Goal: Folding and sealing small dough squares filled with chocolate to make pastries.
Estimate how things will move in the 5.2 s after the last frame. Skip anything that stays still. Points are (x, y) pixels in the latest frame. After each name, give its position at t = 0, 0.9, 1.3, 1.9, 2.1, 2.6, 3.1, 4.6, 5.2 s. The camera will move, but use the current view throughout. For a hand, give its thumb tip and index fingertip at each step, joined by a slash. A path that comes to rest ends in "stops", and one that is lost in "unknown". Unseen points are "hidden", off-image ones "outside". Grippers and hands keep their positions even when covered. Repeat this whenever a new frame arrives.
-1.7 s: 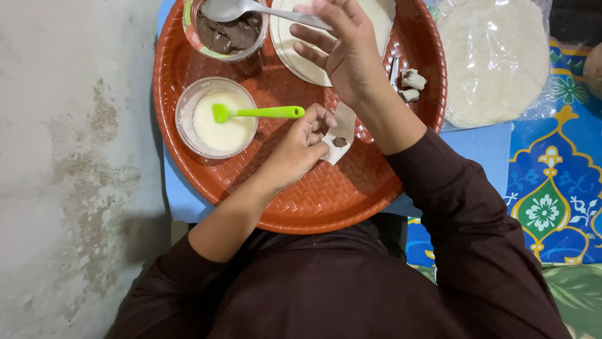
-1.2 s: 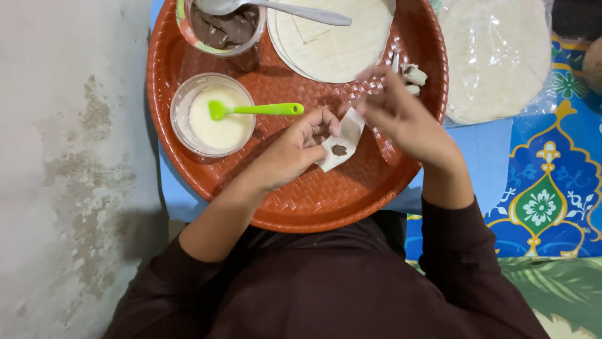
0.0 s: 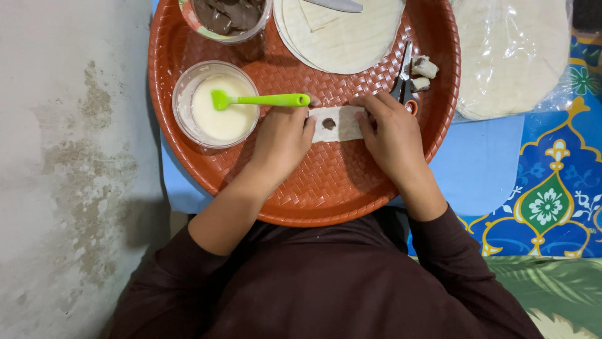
left hand: (311, 119)/(314, 108) (302, 130)/(310, 123) (297, 131)/(309, 130) (301, 140)/(306, 146) (303, 136)/(306, 146) (305, 140)/(307, 145) (313, 139)/(312, 139) (306, 141)/(307, 140) (305, 123)/(310, 108)
right hand: (358, 119)/(353, 107) (365, 127)/(360, 124) (366, 126)/(361, 126) (365, 136)/(367, 131) (364, 133)/(367, 135) (365, 132)/(369, 134) (366, 129)/(367, 131) (359, 137)/(364, 128) (359, 111)/(361, 109)

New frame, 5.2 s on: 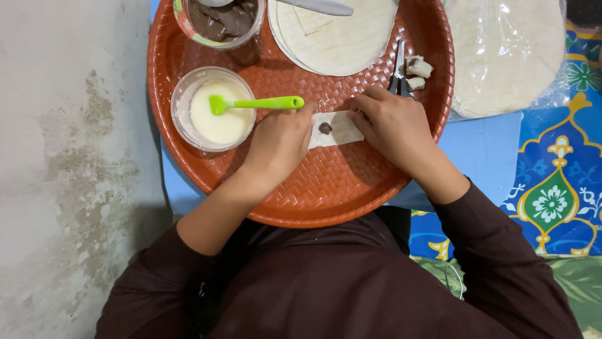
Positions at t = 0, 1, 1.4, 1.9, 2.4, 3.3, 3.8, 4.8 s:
small dough wrapper with chocolate filling: (335, 128) (332, 135) (336, 143) (338, 142) (340, 142) (338, 141) (336, 137) (341, 128)
left hand: (304, 127)/(309, 111) (309, 131)/(308, 109) (314, 139)/(312, 111) (314, 146)/(318, 126) (319, 145)/(320, 145) (323, 134)/(320, 124) (325, 128)/(324, 119) (334, 133)/(329, 114)
right hand: (357, 114)/(359, 111) (359, 142)/(359, 124) (337, 117)/(331, 118) (350, 123)/(343, 126) (354, 123)/(348, 123) (338, 126)/(341, 119) (339, 119)/(337, 113) (345, 122)/(337, 87)

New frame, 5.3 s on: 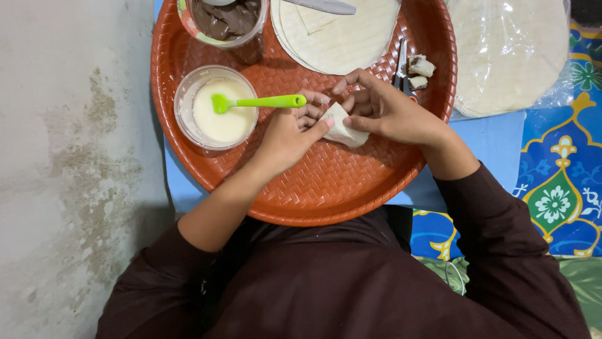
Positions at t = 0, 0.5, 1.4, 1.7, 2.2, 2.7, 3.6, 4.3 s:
small dough wrapper with chocolate filling: (342, 126) (343, 131) (328, 124) stops
left hand: (330, 123)/(327, 100) (329, 128)/(327, 120) (314, 144)/(316, 132) (313, 151)/(314, 139) (313, 140)/(314, 137) (314, 137)/(308, 137) (313, 131)/(306, 127) (310, 137)/(308, 142)
right hand: (347, 121)/(337, 90) (346, 120)/(341, 79) (333, 146)/(336, 142) (336, 145)/(338, 145) (341, 145)/(341, 140) (343, 139)/(351, 139) (338, 132)/(349, 128) (332, 135)/(335, 137)

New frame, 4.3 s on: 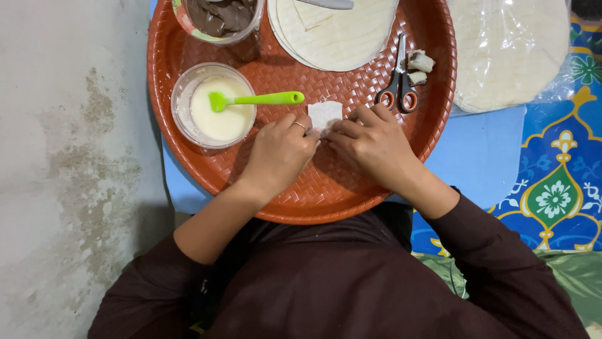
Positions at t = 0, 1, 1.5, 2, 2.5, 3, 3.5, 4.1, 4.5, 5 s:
small dough wrapper with chocolate filling: (325, 118) (324, 114) (326, 113) (325, 111) (325, 109) stops
left hand: (308, 135)/(307, 139) (310, 124)/(301, 125) (306, 123)/(311, 119) (310, 122)/(308, 123) (308, 116)/(303, 111) (307, 110)/(303, 106) (302, 109)/(300, 91) (307, 133)/(314, 104) (306, 133)/(310, 102) (306, 132)/(308, 102)
right hand: (331, 133)/(334, 135) (338, 123)/(340, 116) (340, 114)/(341, 119) (341, 118)/(346, 117) (338, 109)/(340, 102) (335, 100)/(339, 97) (337, 93)/(336, 98) (335, 114)/(331, 108) (340, 117)/(331, 108) (346, 119)/(336, 107)

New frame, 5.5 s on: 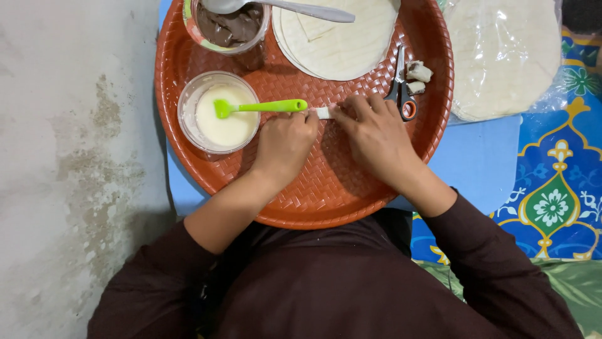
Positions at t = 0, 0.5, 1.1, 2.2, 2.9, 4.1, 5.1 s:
small dough wrapper with chocolate filling: (323, 113) (331, 116) (337, 125) (335, 114) (338, 114) (338, 117) (342, 117)
left hand: (303, 123)/(310, 110) (317, 126)/(315, 120) (334, 130)/(334, 129) (331, 118)/(327, 112) (334, 113)/(332, 102) stops
right hand: (350, 124)/(336, 113) (340, 114)/(338, 112) (335, 123)/(336, 115) (337, 118)/(338, 100) (336, 112)/(340, 100) (338, 111)/(341, 107) (342, 111)/(341, 103)

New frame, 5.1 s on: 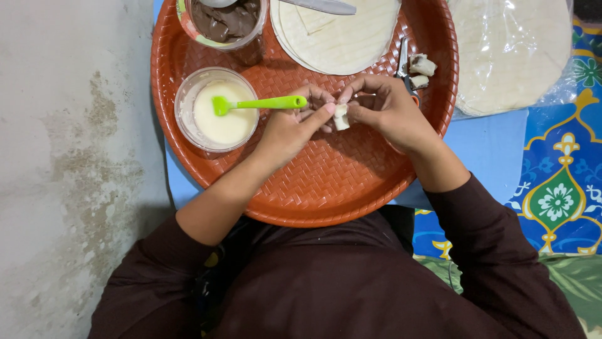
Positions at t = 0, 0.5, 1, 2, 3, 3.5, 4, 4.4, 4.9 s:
left hand: (332, 108)/(332, 101) (333, 108)/(331, 99) (334, 111)/(325, 89) (318, 119)/(322, 99) (315, 134)/(320, 118) (314, 137)/(329, 121) (314, 137)/(324, 125) (315, 124)/(308, 115) (314, 124)/(312, 102)
right hand: (341, 110)/(340, 101) (338, 106)/(339, 99) (342, 98)/(338, 86) (352, 104)/(345, 82) (347, 122)/(351, 112) (347, 129)/(353, 125) (350, 124)/(354, 120) (342, 108)/(342, 92) (347, 105)/(345, 90)

